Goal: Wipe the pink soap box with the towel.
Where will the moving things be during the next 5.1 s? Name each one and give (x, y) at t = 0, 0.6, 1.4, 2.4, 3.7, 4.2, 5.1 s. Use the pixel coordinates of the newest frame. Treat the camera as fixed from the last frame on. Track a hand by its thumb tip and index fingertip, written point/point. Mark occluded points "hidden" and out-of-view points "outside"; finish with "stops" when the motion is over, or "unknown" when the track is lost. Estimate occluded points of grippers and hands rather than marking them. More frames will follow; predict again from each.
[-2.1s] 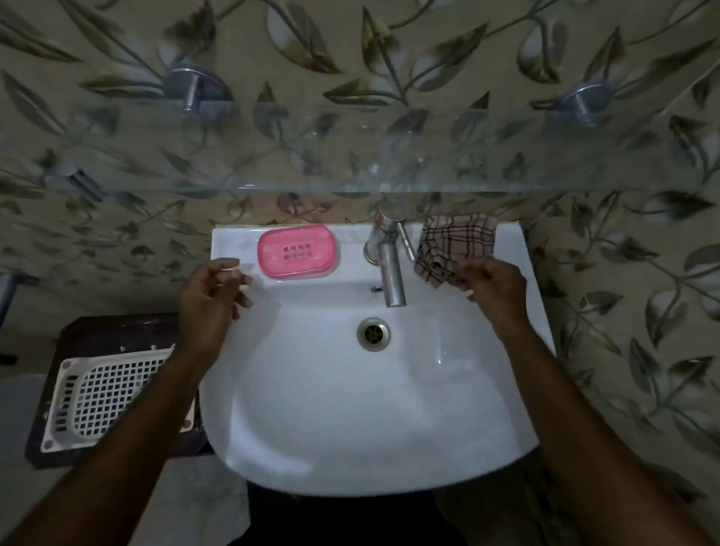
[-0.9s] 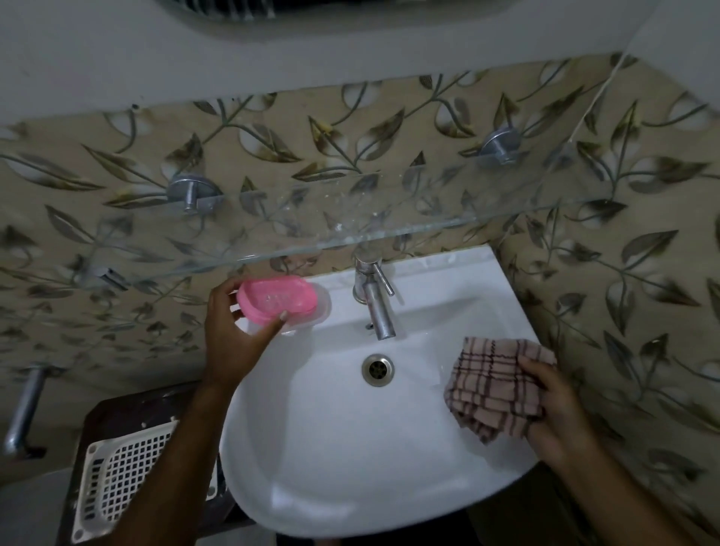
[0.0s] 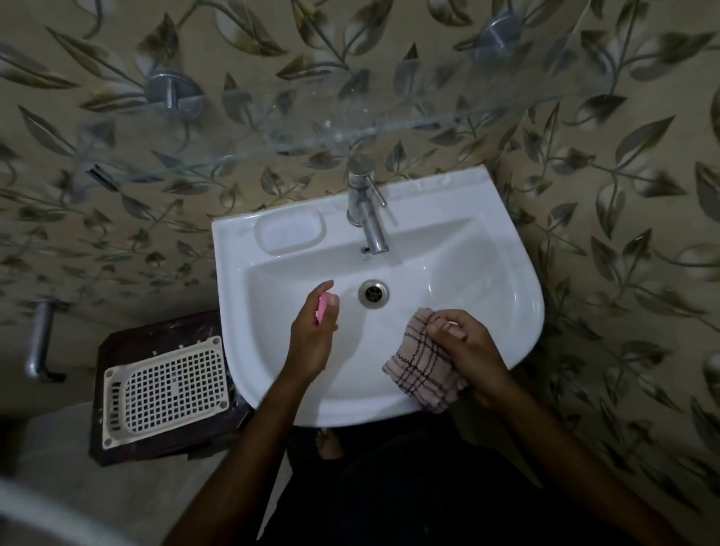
pink soap box: (324, 306) (345, 326) (352, 330) (355, 336) (340, 330) (351, 341) (353, 346)
checkered towel: (425, 360) (369, 397) (395, 394) (394, 401) (377, 381) (398, 400) (408, 381)
left hand: (333, 295)/(336, 282) (332, 286)/(350, 282) (326, 288)/(350, 288) (345, 318)/(365, 325) (343, 329)/(373, 320) (343, 323)/(353, 298) (342, 330)/(358, 314)
right hand: (432, 329)/(431, 321) (355, 359)/(347, 349) (374, 370)/(365, 354) (384, 380)/(363, 366) (356, 370)/(344, 353) (384, 363)/(364, 351) (393, 360)/(375, 344)

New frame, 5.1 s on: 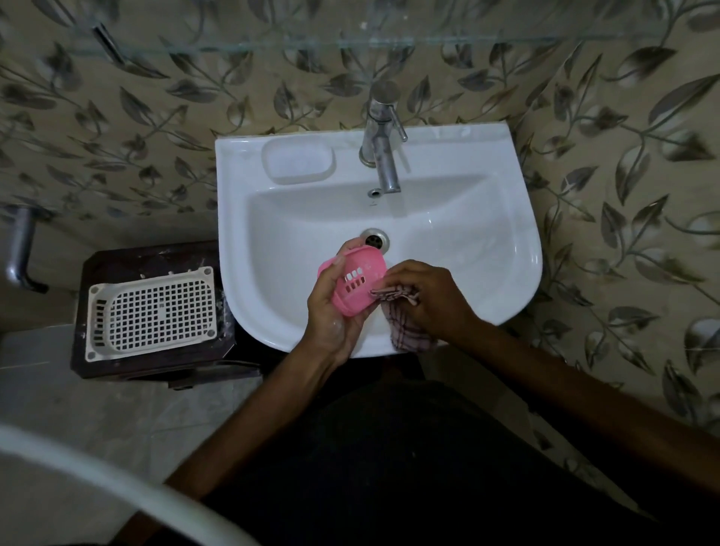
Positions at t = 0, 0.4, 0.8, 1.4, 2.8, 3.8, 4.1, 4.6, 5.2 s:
pink soap box: (354, 280) (358, 282) (351, 269) (344, 260) (340, 256) (357, 282) (362, 276) (350, 268) (361, 284)
checkered towel: (405, 320) (400, 320) (384, 335) (374, 337) (385, 302) (396, 336) (407, 317) (383, 326) (371, 326)
left hand: (348, 260)/(363, 250) (347, 248)/(372, 250) (347, 235)/(374, 246) (334, 220)/(366, 232) (334, 231)/(362, 247) (352, 267)/(372, 251) (356, 261)/(376, 243) (346, 257)/(354, 226) (345, 274)/(376, 252)
right hand: (393, 298)/(376, 282) (390, 312)/(379, 292) (382, 319)/(368, 296) (372, 317)/(361, 291) (378, 297)/(357, 288) (393, 304)/(369, 289) (407, 299)/(382, 277) (371, 317)/(350, 296) (372, 329)/(349, 304)

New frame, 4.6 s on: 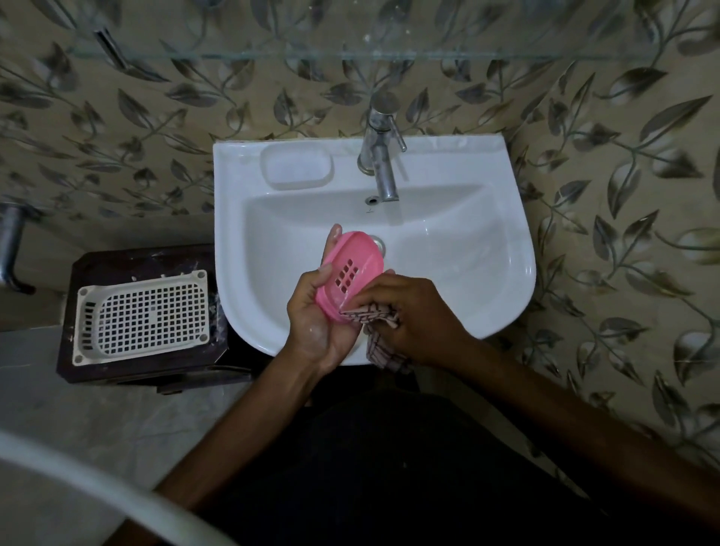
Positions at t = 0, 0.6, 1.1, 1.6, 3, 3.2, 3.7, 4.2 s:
pink soap box: (349, 276) (359, 291) (347, 284) (345, 287) (355, 297) (354, 310) (353, 299) (345, 299)
checkered towel: (380, 334) (368, 334) (369, 331) (368, 319) (371, 311) (381, 350) (368, 327) (358, 329)
left hand: (345, 265)/(352, 234) (344, 282)/(375, 260) (332, 272)/(353, 244) (331, 276)/(353, 248) (346, 281)/(365, 260) (348, 290)/(367, 271) (342, 286)/(368, 267) (336, 287)/(358, 264)
right hand: (369, 325)/(348, 304) (369, 337)/(346, 311) (361, 325)/(339, 309) (367, 321)/(346, 307) (371, 315)/(355, 292) (375, 310)/(361, 291) (364, 339)/(346, 313) (356, 346)/(338, 319)

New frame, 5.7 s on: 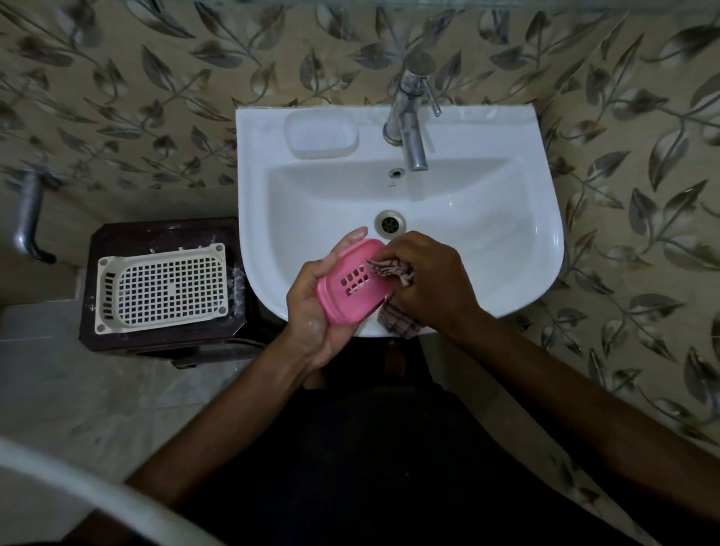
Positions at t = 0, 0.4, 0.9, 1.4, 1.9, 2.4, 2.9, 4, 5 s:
pink soap box: (356, 281) (366, 262) (361, 258) (349, 256) (338, 258) (335, 227) (326, 234) (347, 234) (356, 240)
checkered towel: (396, 302) (370, 331) (378, 320) (381, 304) (379, 302) (377, 290) (360, 298) (386, 294) (382, 307)
left hand: (338, 252)/(365, 237) (355, 245)/(373, 225) (358, 242)/(370, 218) (330, 209)/(372, 215) (318, 223)/(359, 233) (292, 194)/(360, 208) (328, 208)/(366, 237) (347, 202)/(365, 206) (350, 198)/(384, 234)
right hand: (395, 276)/(381, 250) (363, 299)/(351, 281) (374, 302)/(363, 280) (380, 286)/(374, 264) (381, 297)/(365, 277) (375, 279)/(366, 259) (351, 295)/(342, 277) (385, 262)/(374, 245) (377, 287)/(372, 271)

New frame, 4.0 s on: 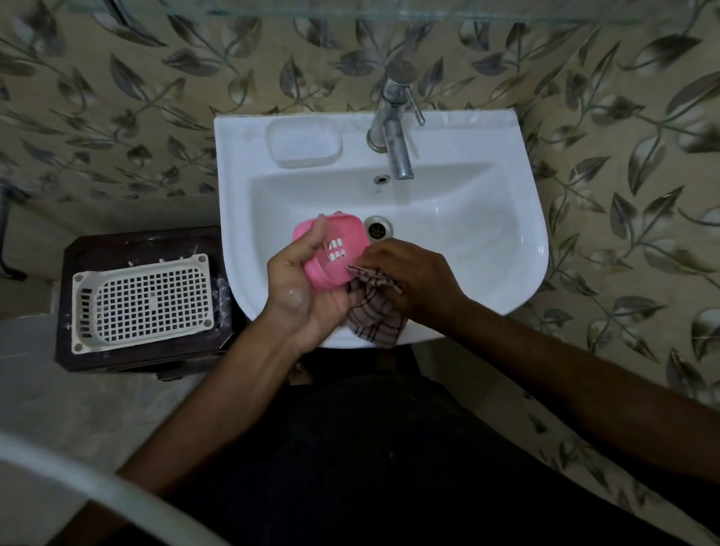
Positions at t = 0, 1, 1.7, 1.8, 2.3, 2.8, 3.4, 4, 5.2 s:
pink soap box: (334, 250) (344, 255) (347, 248) (349, 254) (353, 239) (355, 286) (358, 289) (353, 275) (372, 286)
checkered towel: (376, 307) (373, 321) (364, 292) (367, 303) (381, 313) (416, 297) (371, 317) (365, 295) (398, 273)
left hand: (333, 219)/(352, 219) (336, 213)/(372, 247) (349, 224)/(362, 207) (341, 226)/(369, 226) (342, 210)/(383, 228) (333, 240)/(374, 256) (333, 244)/(381, 266) (328, 230)/(375, 248) (356, 232)/(392, 251)
right hand: (375, 276)/(362, 258) (367, 301)/(362, 284) (356, 294)/(348, 267) (357, 300)/(353, 274) (370, 300)/(363, 279) (403, 265)/(406, 241) (359, 318)/(350, 295) (357, 297)/(354, 281) (390, 251)/(384, 232)

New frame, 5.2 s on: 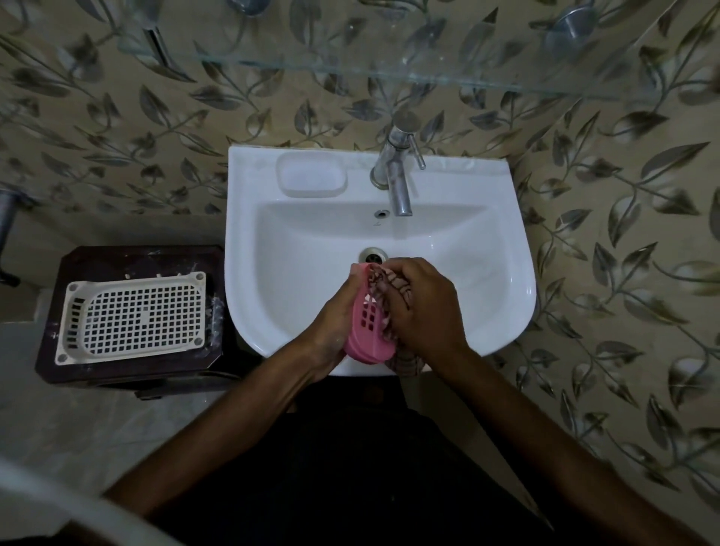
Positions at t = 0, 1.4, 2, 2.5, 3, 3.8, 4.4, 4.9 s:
pink soap box: (368, 315) (364, 299) (349, 297) (352, 300) (341, 286) (345, 284) (350, 307) (379, 304)
checkered towel: (394, 304) (392, 298) (384, 307) (366, 328) (359, 313) (372, 349) (417, 333) (418, 287)
left hand: (356, 263)/(389, 282) (349, 253)/(393, 271) (332, 245)/(372, 263) (334, 254)/(375, 274) (319, 241)/(363, 256) (336, 241)/(358, 235) (352, 277)/(360, 251) (390, 273)/(414, 254)
right hand: (387, 282)/(383, 265) (374, 290)/(378, 281) (369, 301)/(362, 283) (360, 333)/(343, 311) (351, 309)/(340, 291) (346, 328)/(344, 321) (406, 283)/(404, 272) (401, 275)/(400, 248)

